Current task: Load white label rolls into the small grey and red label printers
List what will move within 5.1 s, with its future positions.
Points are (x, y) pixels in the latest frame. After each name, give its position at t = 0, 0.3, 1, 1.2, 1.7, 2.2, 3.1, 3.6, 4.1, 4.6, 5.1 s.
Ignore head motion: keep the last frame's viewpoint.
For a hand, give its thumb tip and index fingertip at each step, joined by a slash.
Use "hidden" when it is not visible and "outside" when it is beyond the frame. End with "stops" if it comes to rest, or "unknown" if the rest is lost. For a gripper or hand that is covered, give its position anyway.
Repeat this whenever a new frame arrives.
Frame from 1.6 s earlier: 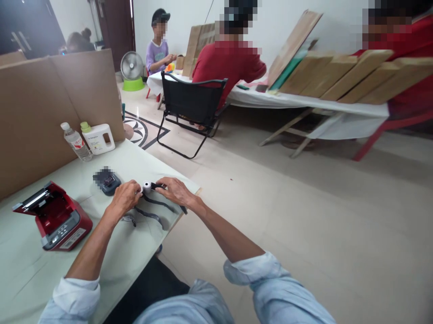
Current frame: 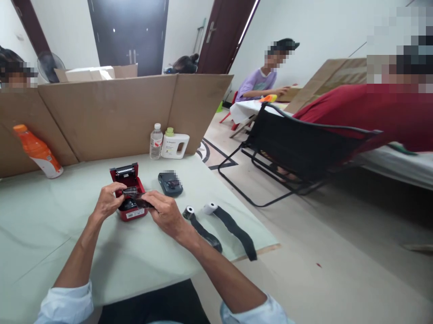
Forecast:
red and black label printer: (130, 200) (130, 200) (130, 200) (130, 200) (130, 200) (130, 200) (130, 195) (131, 194) (131, 193) (132, 197) (97, 198)
left hand: (123, 194)/(128, 190) (122, 195)/(129, 190) (122, 195)/(129, 189) (122, 196)/(129, 191) (121, 194)/(129, 190) (114, 183)/(113, 172) (123, 211)/(123, 193) (128, 214)/(124, 194) (130, 212)/(124, 196) (133, 216)/(114, 192) (101, 216)/(78, 194)
right hand: (152, 204)/(138, 202) (150, 203)/(136, 201) (147, 202)/(135, 201) (146, 199)/(135, 199) (144, 202)/(133, 201) (138, 207)/(131, 206) (137, 213)/(131, 210) (139, 211)/(137, 191) (139, 212)/(141, 190) (137, 216)/(145, 192) (109, 219)/(114, 191)

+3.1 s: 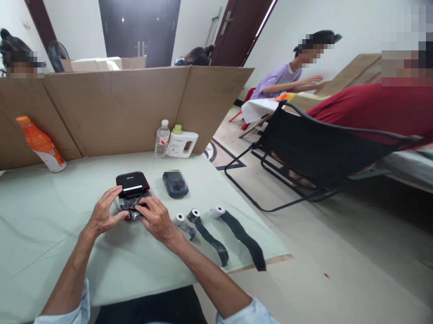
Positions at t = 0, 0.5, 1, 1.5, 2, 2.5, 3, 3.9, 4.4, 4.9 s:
red and black label printer: (133, 193) (134, 193) (134, 191) (135, 195) (98, 195) (85, 200) (87, 196) stops
left hand: (125, 210)/(125, 191) (130, 213)/(126, 193) (131, 211)/(126, 194) (134, 215)/(116, 189) (102, 214)/(79, 190) unknown
right hand: (139, 212)/(133, 209) (141, 210)/(140, 190) (142, 211)/(144, 189) (139, 215)/(148, 190) (110, 217)/(116, 188) (99, 227)/(101, 201) (127, 233)/(126, 227) (131, 223)/(133, 225) stops

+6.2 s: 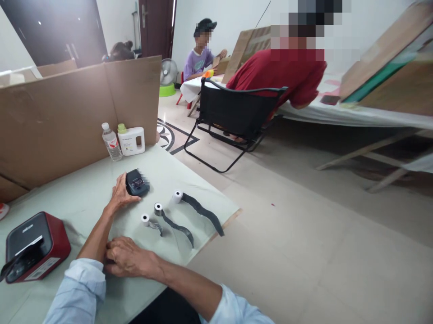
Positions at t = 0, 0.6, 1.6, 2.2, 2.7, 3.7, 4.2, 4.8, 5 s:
small grey label printer: (137, 184) (137, 184) (113, 197) (100, 218) stops
left hand: (140, 199)/(126, 171) (141, 199)/(126, 173) (118, 213)/(100, 184) (103, 236)/(86, 207) (102, 234)/(89, 212) (93, 224)/(91, 210) (92, 223)/(89, 209) (94, 222)/(91, 208) (93, 223)/(93, 210)
right hand: (103, 269)/(111, 267) (142, 195)/(144, 178) (120, 215)/(119, 193) (111, 235)/(108, 215) (113, 230)/(108, 217) (113, 236)/(104, 223) (110, 237)/(103, 221) (111, 231)/(103, 221) (111, 231)/(103, 224)

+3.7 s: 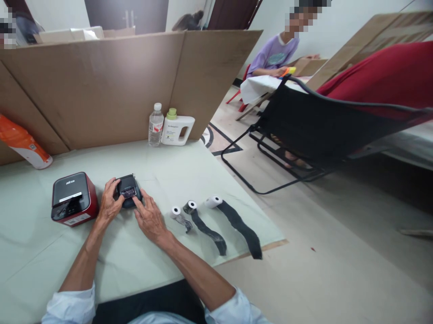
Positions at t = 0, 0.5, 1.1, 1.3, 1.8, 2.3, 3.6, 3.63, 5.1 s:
left hand: (122, 193)/(121, 180) (120, 193)/(121, 179) (122, 192)/(122, 178) (122, 193)/(123, 181) (123, 195)/(124, 187) (124, 196)/(125, 191) (124, 199)/(121, 186) (124, 199)/(121, 186) (117, 189)/(117, 179)
right hand: (138, 210)/(132, 196) (134, 210)/(131, 194) (136, 205)/(131, 193) (137, 205)/(130, 196) (140, 206)/(132, 198) (140, 206)/(133, 199) (140, 205)/(135, 194) (139, 206)/(135, 194) (135, 204)/(137, 188)

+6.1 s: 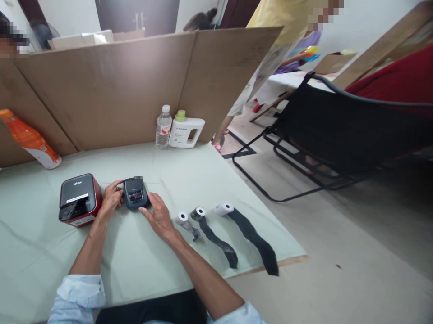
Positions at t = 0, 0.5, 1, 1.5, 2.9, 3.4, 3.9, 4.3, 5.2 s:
thin dark label roll: hidden hidden hidden hidden hidden (126, 182) (130, 164) (188, 173) (191, 202)
left hand: (124, 193)/(124, 181) (124, 192)/(124, 180) (123, 194)/(126, 181) (121, 180)/(124, 179) (123, 194)/(127, 184) (130, 184)/(132, 180) (136, 173)/(136, 171) (190, 172)/(192, 171) (197, 205)/(207, 205)
right hand: (140, 207)/(143, 192) (140, 207)/(142, 192) (138, 204)/(141, 186) (138, 204)/(136, 190) (132, 196)/(131, 190) (133, 182)/(130, 182) unknown

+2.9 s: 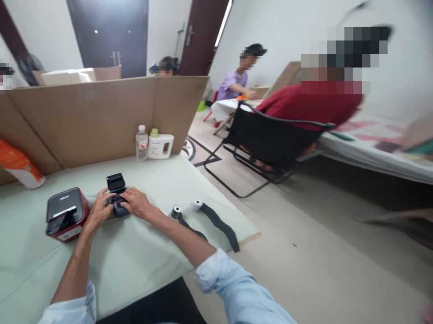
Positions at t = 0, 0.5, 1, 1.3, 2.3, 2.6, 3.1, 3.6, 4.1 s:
white label roll with short grey tail: (166, 218) (166, 218) (166, 218) (166, 218) (166, 218) (166, 218) (166, 218) (161, 213) (149, 217)
thin dark label roll: hidden (114, 193) (117, 176) (164, 179) (172, 204) (170, 205) (170, 206) (171, 212) (171, 212)
left hand: (112, 205)/(115, 195) (118, 195)/(120, 191) (123, 183)/(123, 182) (165, 177)/(167, 176) (175, 205)/(183, 204) (172, 207)/(180, 205) (172, 209)/(177, 204) (165, 214)/(169, 211) (143, 217)/(149, 216)
right hand: (121, 205)/(120, 200) (121, 193)/(118, 193) unknown

